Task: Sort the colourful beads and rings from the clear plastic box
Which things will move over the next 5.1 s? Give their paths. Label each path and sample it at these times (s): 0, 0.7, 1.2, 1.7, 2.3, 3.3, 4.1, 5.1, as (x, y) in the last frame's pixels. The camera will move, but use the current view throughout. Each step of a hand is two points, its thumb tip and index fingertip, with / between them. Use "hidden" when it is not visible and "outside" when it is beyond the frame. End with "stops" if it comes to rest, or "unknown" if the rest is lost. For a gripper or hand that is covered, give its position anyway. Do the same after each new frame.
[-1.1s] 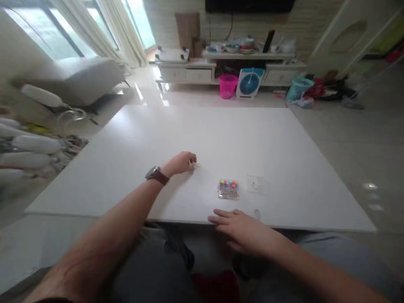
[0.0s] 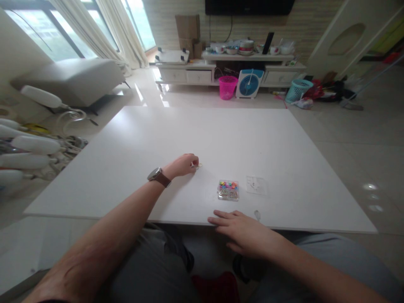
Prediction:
silver ring: hidden hidden hidden hidden (235, 192) (225, 190) (194, 161) (195, 162)
left hand: (195, 168)/(197, 167) (193, 166)/(198, 165) (194, 168)/(200, 166) (200, 170)/(204, 169) (205, 182)/(205, 187) (227, 196)/(229, 191) (194, 162)/(196, 160) (196, 162)/(196, 162)
right hand: (229, 246)/(215, 236) (230, 246)/(215, 237) (230, 246)/(215, 236) (228, 226)/(223, 226) (235, 192)/(239, 197) (230, 191)/(231, 195) (231, 195)/(227, 191) (232, 196)/(231, 197)

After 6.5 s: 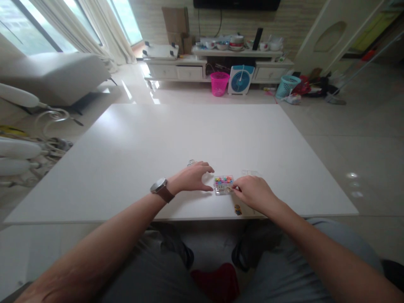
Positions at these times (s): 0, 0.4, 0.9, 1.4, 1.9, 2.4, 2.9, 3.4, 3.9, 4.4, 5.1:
rose-gold ring: hidden hidden hidden (230, 185) (226, 184) (197, 164) (197, 162) (196, 165) stops
left hand: (212, 189)/(214, 174) (220, 194)/(220, 182) (221, 195)/(220, 185) (225, 194)/(228, 182) (226, 186)/(225, 186) (197, 163)/(198, 165) (196, 163)/(199, 162) (212, 191)/(217, 173) (218, 198)/(222, 185) stops
right hand: (237, 188)/(236, 192) (232, 187)/(234, 187) (232, 189)/(233, 188) (230, 186)/(232, 189) (227, 184)/(228, 186) (226, 185)/(227, 187) (228, 186)/(229, 188) (238, 186)/(237, 190) (236, 191)/(234, 192) stops

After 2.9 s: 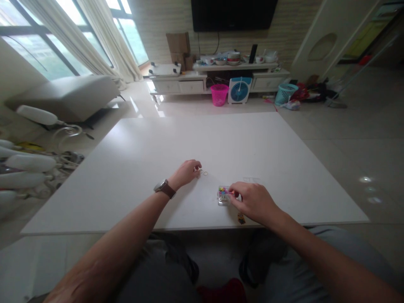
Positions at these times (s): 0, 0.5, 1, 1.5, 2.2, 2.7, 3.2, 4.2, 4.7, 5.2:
pale metal ring: hidden hidden hidden hidden hidden hidden (233, 194) (222, 184) (201, 173) (201, 171)
left hand: (198, 171)/(202, 170) (214, 199)/(219, 181) (221, 206)/(224, 193) (221, 206)/(223, 194) (221, 206)/(223, 194) (220, 206)/(223, 194) (220, 206)/(223, 194) (222, 184)/(221, 184) (203, 176)/(201, 178) (203, 173)/(202, 175)
right hand: (230, 194)/(231, 196) (240, 194)/(239, 197) (239, 199)/(237, 200) (234, 200)/(237, 199) (237, 199)/(237, 201) (236, 198)/(236, 199) (237, 200)/(238, 203) (228, 189)/(227, 185) (231, 188)/(230, 187) (232, 187)/(232, 189)

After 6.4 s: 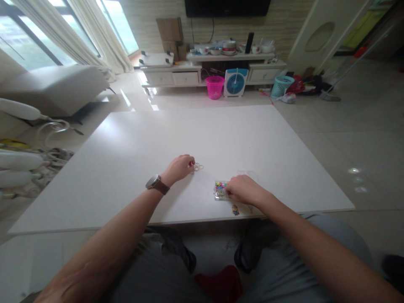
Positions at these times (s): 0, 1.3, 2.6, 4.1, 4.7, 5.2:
left hand: (194, 167)/(194, 167) (197, 171)/(200, 172) (217, 197)/(224, 180) (218, 197)/(219, 182) stops

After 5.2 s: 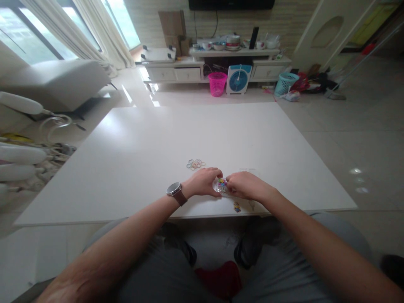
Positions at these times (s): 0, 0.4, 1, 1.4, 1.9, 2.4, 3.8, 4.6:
left hand: (221, 196)/(222, 180) (221, 196)/(221, 180) (222, 195)/(221, 181) (222, 195)/(221, 181) (222, 195)/(221, 179) (224, 181)/(224, 182) (213, 195)/(218, 177) (217, 194)/(221, 182)
right hand: (233, 190)/(232, 193) (230, 188)/(231, 190) (227, 187)/(221, 184) (230, 185)/(227, 185) (231, 182)/(230, 182) (229, 182)/(228, 184) (230, 190)/(232, 190) (231, 194)/(225, 178)

